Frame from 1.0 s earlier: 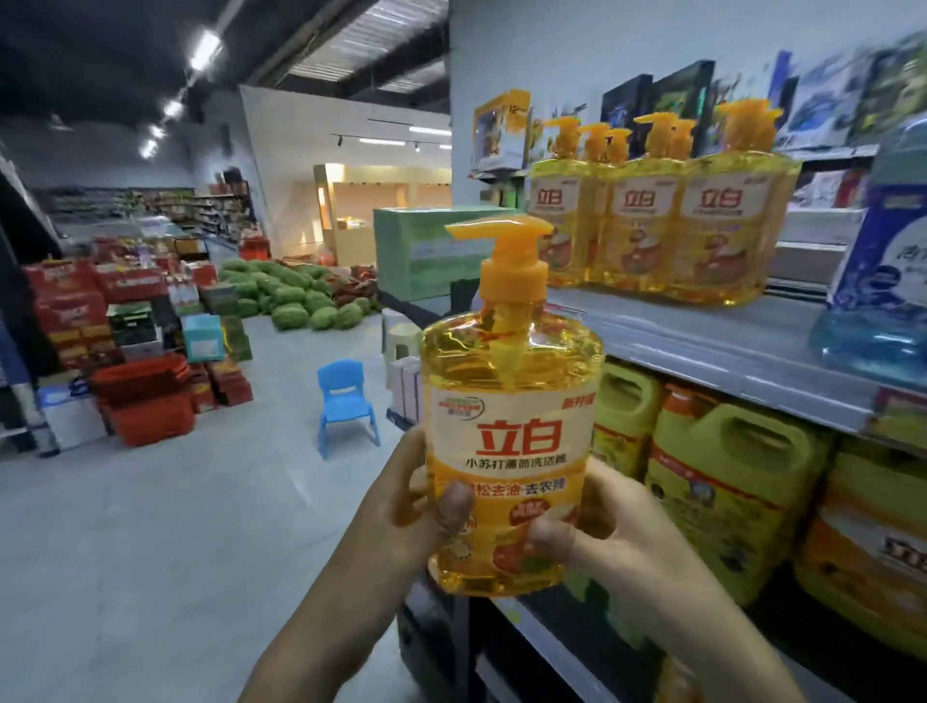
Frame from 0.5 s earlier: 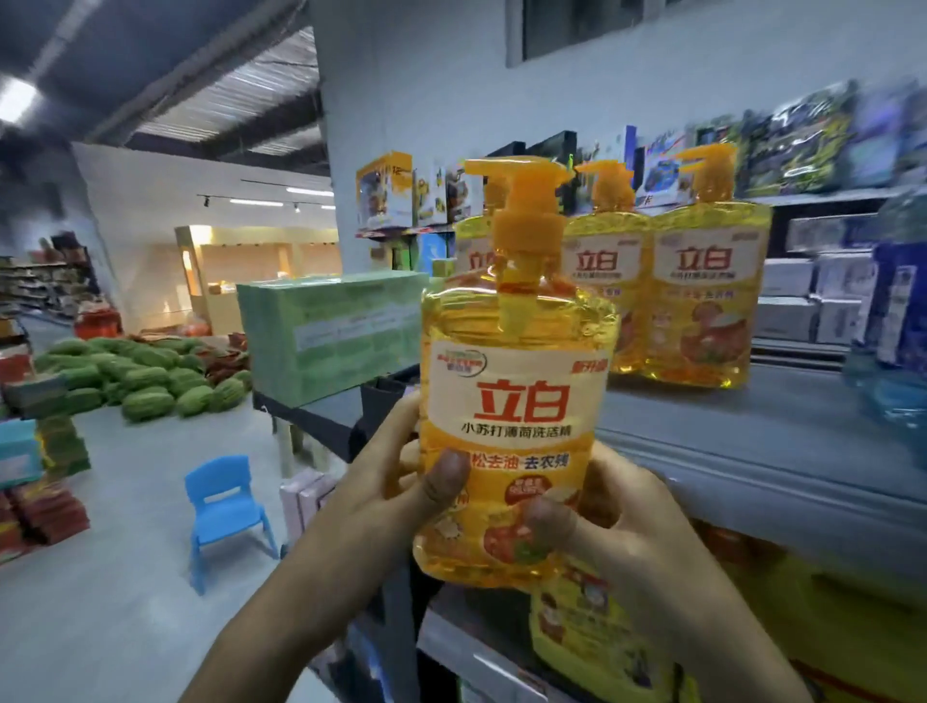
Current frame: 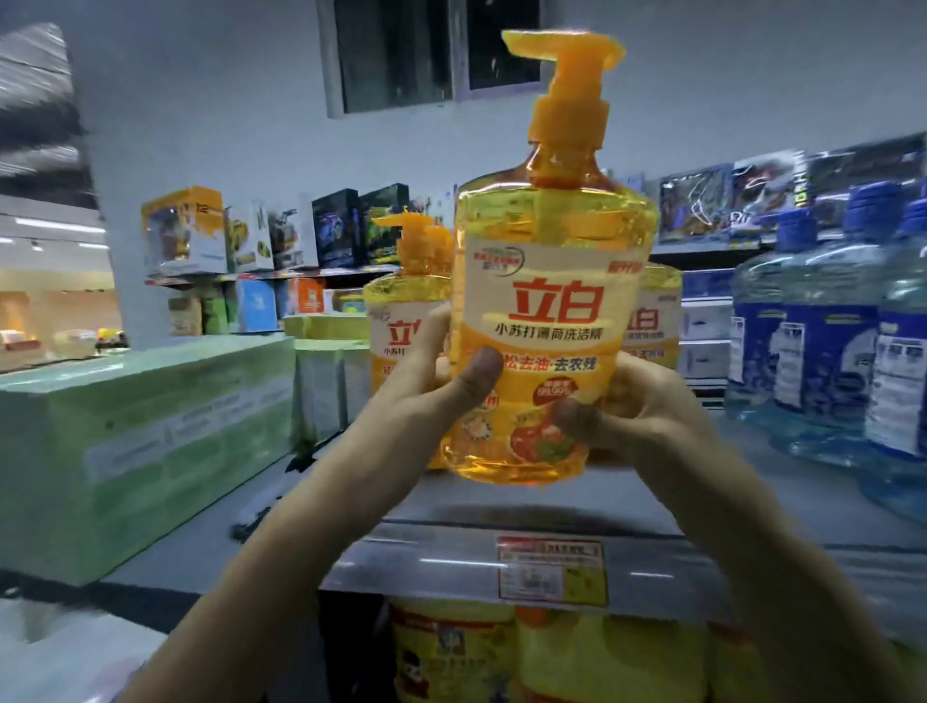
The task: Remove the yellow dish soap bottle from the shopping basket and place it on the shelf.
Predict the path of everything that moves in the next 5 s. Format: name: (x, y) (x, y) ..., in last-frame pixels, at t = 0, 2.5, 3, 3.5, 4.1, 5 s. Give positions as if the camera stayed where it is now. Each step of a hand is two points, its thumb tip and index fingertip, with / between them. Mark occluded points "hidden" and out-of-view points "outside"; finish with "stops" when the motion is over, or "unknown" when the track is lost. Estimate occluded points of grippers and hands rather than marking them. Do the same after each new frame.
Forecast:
yellow dish soap pump bottle: (547, 304) (528, 356) (528, 356) (528, 356) hidden hidden
left hand: (495, 353)/(499, 317) (415, 426)/(377, 326) (554, 456)/(518, 368) (536, 475)/(521, 423) unknown
right hand: (551, 420)/(533, 378) (591, 381)/(628, 360) (627, 424)/(640, 397) (705, 415)/(702, 411) unknown

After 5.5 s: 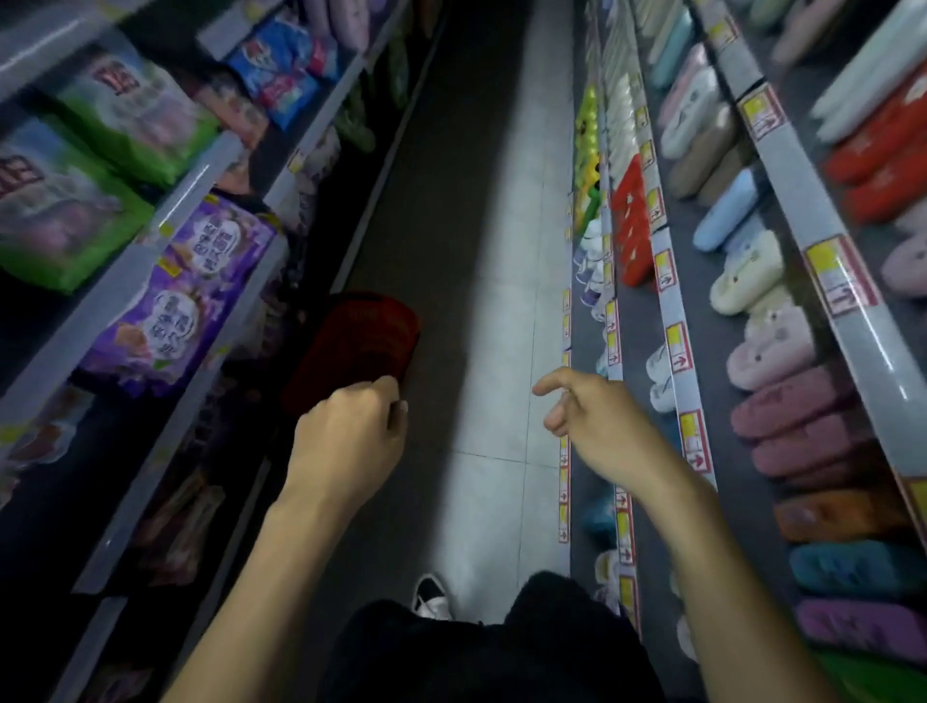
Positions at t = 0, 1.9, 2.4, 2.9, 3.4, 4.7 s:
yellow dish soap pump bottle: hidden (350, 418) (345, 390) (337, 352) (242, 194) hidden

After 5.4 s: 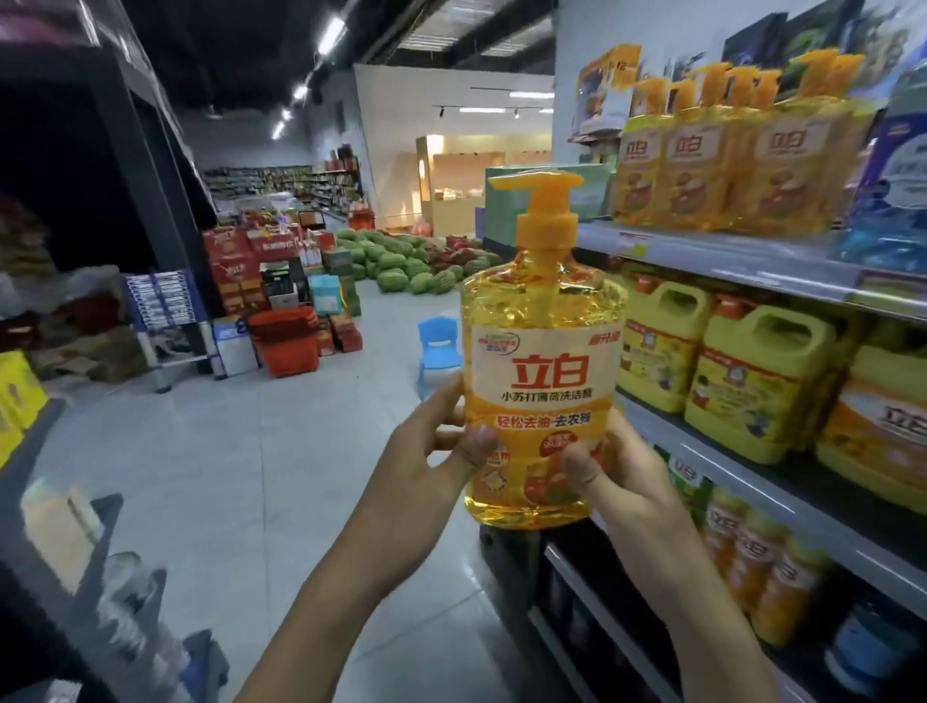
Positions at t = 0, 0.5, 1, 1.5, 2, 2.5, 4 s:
yellow dish soap pump bottle: (543, 383) (637, 259) (725, 166) (744, 159) (758, 167) (777, 167) (768, 160)
left hand: (491, 413)/(493, 364) (589, 276)/(611, 252) (667, 185)/(695, 171) (698, 175)/(723, 157) (695, 211)/(700, 208) (692, 206)/(701, 179) (630, 204)/(634, 152)
right hand: (571, 441)/(548, 395) (633, 282)/(643, 268) (703, 199)/(707, 190) (707, 181)/(729, 173) (701, 225)/(749, 186) (732, 221)/(759, 212) (737, 209)/(777, 145)

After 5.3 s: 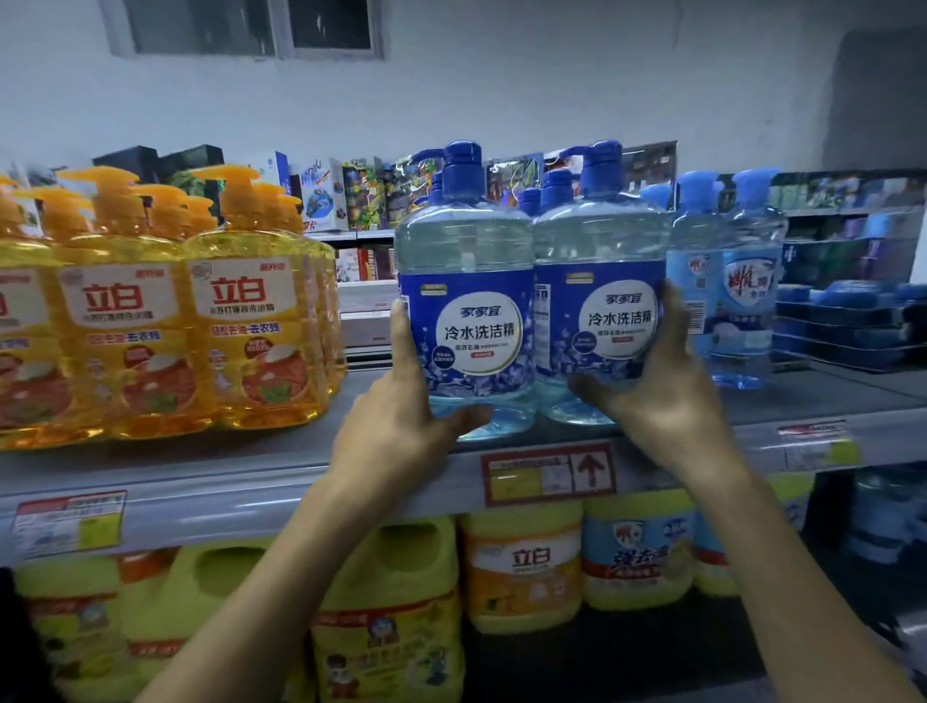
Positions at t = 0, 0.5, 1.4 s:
left hand: (490, 404)/(406, 282) (256, 601)/(225, 550) (125, 682)/(52, 639)
right hand: (568, 380)/(658, 278) (588, 519)/(626, 486) (313, 682)/(378, 625)

